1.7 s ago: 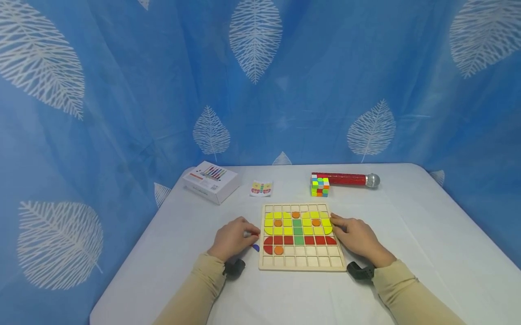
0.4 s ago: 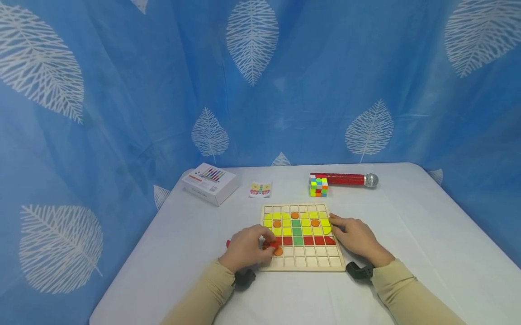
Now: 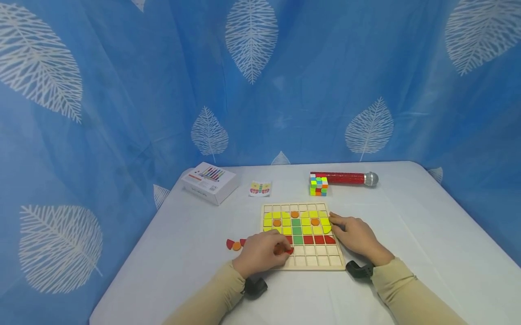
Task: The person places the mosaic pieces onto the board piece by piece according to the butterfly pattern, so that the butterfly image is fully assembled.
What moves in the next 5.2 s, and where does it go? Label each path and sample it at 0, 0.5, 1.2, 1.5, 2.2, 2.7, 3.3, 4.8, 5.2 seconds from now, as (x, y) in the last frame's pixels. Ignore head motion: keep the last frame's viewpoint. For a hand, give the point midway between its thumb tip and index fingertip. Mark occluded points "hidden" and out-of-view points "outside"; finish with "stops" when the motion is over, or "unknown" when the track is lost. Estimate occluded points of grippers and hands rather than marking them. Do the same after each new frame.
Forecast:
blue semicircle mosaic piece: (255, 247) (255, 247) (255, 247) (255, 247) (255, 247) (255, 247) (255, 247) (290, 246) (300, 248)
left hand: (291, 256) (290, 255) (292, 253) (294, 252) (294, 253) (241, 232) (241, 245) (289, 251) (300, 250)

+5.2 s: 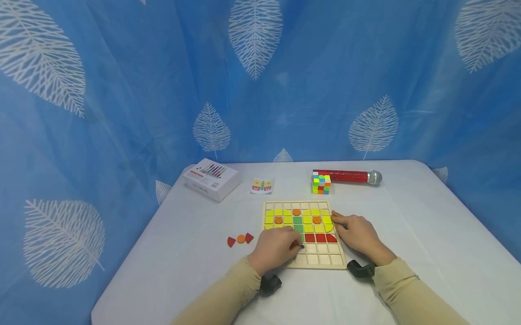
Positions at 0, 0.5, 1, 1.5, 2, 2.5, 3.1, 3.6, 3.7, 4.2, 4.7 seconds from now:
red quarter-circle mosaic piece: (249, 238) (249, 238) (249, 238) (250, 238) (250, 238) (253, 237) (277, 241) (310, 248) stops
left hand: (302, 249) (303, 252) (303, 248) (258, 232) (253, 242) (257, 242) (281, 246) (316, 255) (317, 255) (315, 251) (274, 232)

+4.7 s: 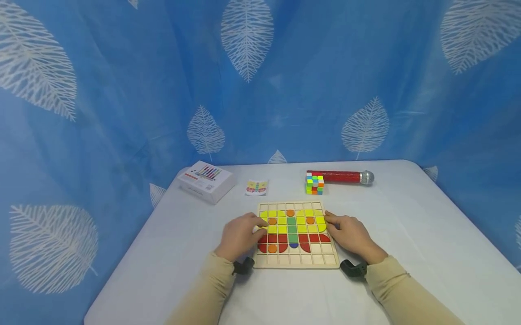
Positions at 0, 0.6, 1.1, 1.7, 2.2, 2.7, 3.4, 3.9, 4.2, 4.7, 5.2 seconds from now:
orange round mosaic piece: (236, 240) (236, 240) (242, 239) (296, 240) (316, 250) stops
red quarter-circle mosaic piece: (226, 243) (226, 243) (226, 243) (226, 243) (226, 243) (226, 243) (226, 243) (228, 240) (230, 237) (276, 237) hidden
left hand: (268, 233) (238, 243) (243, 240) (301, 243) (319, 253) (320, 253) (231, 239) (232, 246) (232, 238) (280, 238) (327, 240)

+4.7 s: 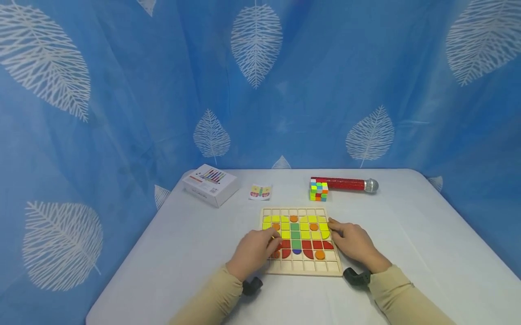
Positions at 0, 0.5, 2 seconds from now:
red quarter-circle mosaic piece: (279, 241) hidden (330, 252)
left hand: (283, 243) (330, 246) (334, 257)

